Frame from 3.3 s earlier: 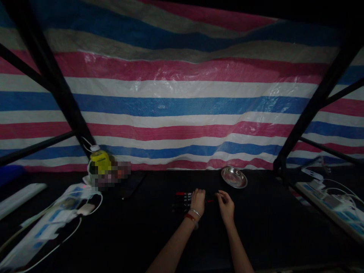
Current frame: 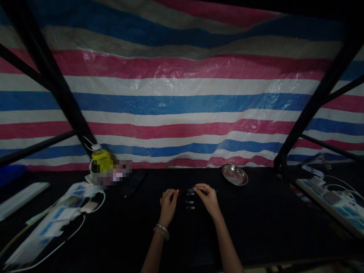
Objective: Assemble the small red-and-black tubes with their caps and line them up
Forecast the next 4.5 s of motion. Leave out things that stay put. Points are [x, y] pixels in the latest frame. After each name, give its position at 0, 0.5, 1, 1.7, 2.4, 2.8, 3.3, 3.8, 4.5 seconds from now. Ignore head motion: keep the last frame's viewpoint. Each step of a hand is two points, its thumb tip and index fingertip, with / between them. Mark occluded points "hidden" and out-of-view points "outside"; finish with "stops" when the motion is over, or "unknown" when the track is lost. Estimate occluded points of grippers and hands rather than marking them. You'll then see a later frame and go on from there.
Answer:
left hand: [178, 191]/[180, 196] [175, 194]/[176, 196] [173, 192]/[173, 194] [205, 204]/[211, 197] [204, 200]/[207, 193] [203, 199]/[205, 194] [203, 199]/[204, 195] [203, 199]/[204, 196] [164, 178]/[161, 175]
right hand: [195, 189]/[194, 186] [194, 198]/[193, 195] [211, 193]/[209, 188] [213, 191]/[214, 187] [219, 190]/[218, 183] [210, 190]/[210, 187] [208, 192]/[208, 190] [208, 192]/[209, 189] [211, 189]/[212, 188]

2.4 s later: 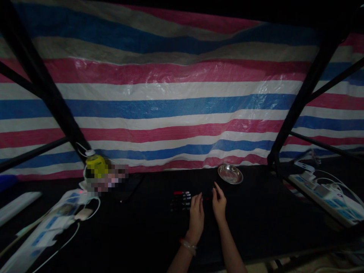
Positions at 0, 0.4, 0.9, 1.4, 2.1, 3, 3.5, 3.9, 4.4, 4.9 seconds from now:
red tube with clear tip: [181, 193] [181, 193] [181, 193] [181, 193] [181, 193] [181, 193] [182, 190] [184, 186] [184, 188] [182, 183]
small dark cap: hidden [203, 193] [201, 195] [201, 195] [206, 193] [202, 196] [191, 187] [192, 180] [188, 181] hidden
left hand: [201, 200]/[203, 193] [199, 200]/[201, 194] [199, 199]/[200, 196] [199, 200]/[200, 196] [160, 181]/[157, 178] [177, 196]/[176, 192] [175, 194]/[174, 187] [180, 193]/[178, 188] [179, 194]/[182, 191] [174, 183]/[175, 188]
right hand: [215, 190]/[214, 183] [206, 191]/[206, 188] [204, 192]/[204, 190] [203, 192]/[205, 190] [206, 190]/[208, 188] [204, 190]/[206, 190] [192, 184]/[194, 183] [195, 177]/[197, 175] [188, 182]/[189, 178] [192, 184]/[192, 181]

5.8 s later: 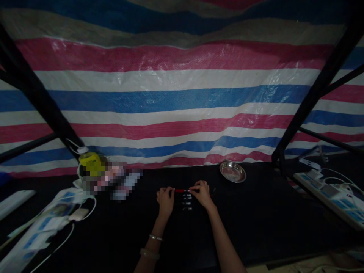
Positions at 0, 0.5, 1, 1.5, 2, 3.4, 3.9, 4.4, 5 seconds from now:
red tube with clear tip: [182, 190] [182, 190] [187, 179] [190, 183] [191, 185] [204, 209] [203, 206] [209, 202] [191, 181]
left hand: [173, 189]/[173, 191] [173, 189]/[173, 191] [186, 182]/[184, 174] [189, 184]/[191, 179] [189, 184]/[191, 177] [202, 202]/[204, 211] [203, 203]/[204, 212] unknown
right hand: [189, 191]/[189, 189] [190, 190]/[189, 189] [195, 184]/[194, 181] [195, 184]/[192, 184] [194, 184]/[190, 184] [211, 217]/[219, 195] [210, 214]/[219, 195] [210, 205]/[211, 193] [190, 184]/[186, 179]

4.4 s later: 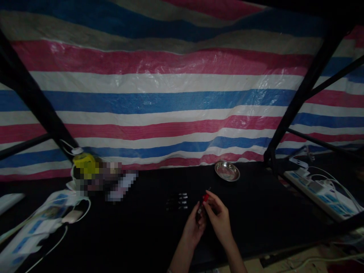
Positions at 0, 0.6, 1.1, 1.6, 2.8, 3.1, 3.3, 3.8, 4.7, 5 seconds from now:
red tube with clear tip: [204, 199] [186, 181] [178, 188] stops
small dark cap: hidden hidden hidden [184, 213] [191, 194] [189, 194] [188, 192] [189, 193] hidden hidden
right hand: [204, 202]/[206, 191] [186, 184]/[181, 179] [184, 185]/[182, 183] [181, 215]/[180, 213] [194, 195]/[189, 195] [193, 196]/[188, 197] [190, 194]/[185, 196] [189, 193]/[188, 189] [178, 186]/[176, 179] [183, 187]/[181, 184]

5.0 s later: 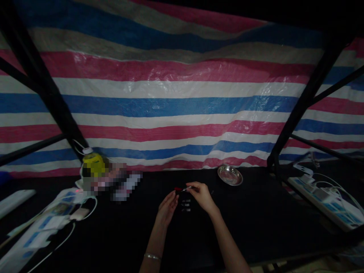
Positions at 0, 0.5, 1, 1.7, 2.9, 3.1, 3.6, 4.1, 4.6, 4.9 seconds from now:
small red cap: [208, 198] [208, 198] [208, 198] hidden [214, 194] [209, 189] [195, 196] stops
left hand: [176, 194]/[175, 192] [174, 192]/[175, 191] [176, 193]/[179, 190] [207, 203]/[214, 196] [206, 206]/[209, 199] [205, 210]/[210, 207] [198, 201]/[200, 202] stops
right hand: [187, 189]/[185, 185] [188, 195]/[185, 192] [206, 200]/[206, 191] [216, 210]/[211, 207] [211, 193]/[212, 190] [207, 188]/[208, 186] [196, 195]/[195, 191] stops

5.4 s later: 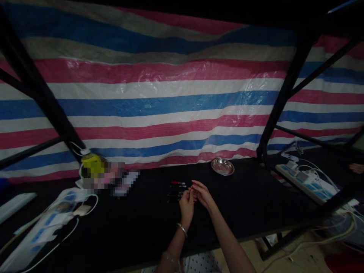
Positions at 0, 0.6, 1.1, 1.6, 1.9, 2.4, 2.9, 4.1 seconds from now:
red tube with clear tip: [179, 183] [179, 183] [179, 183] [179, 183] [177, 183] [177, 181] [169, 177] [177, 184]
small red cap: [191, 189] [191, 188] [191, 189] [193, 183] [186, 181] [187, 179] [174, 174] hidden
left hand: [193, 191]/[195, 194] [193, 191]/[193, 193] [193, 192]/[193, 193] [182, 186]/[181, 183] [171, 183]/[167, 179] [172, 183]/[167, 179] [168, 184]/[164, 180] [171, 188]/[173, 183]
right hand: [194, 186]/[192, 181] [194, 186]/[193, 182] [192, 188]/[191, 184] [193, 179]/[194, 178] [187, 179]/[188, 179] [188, 176]/[189, 177] [174, 175]/[175, 171] [184, 183]/[183, 182]

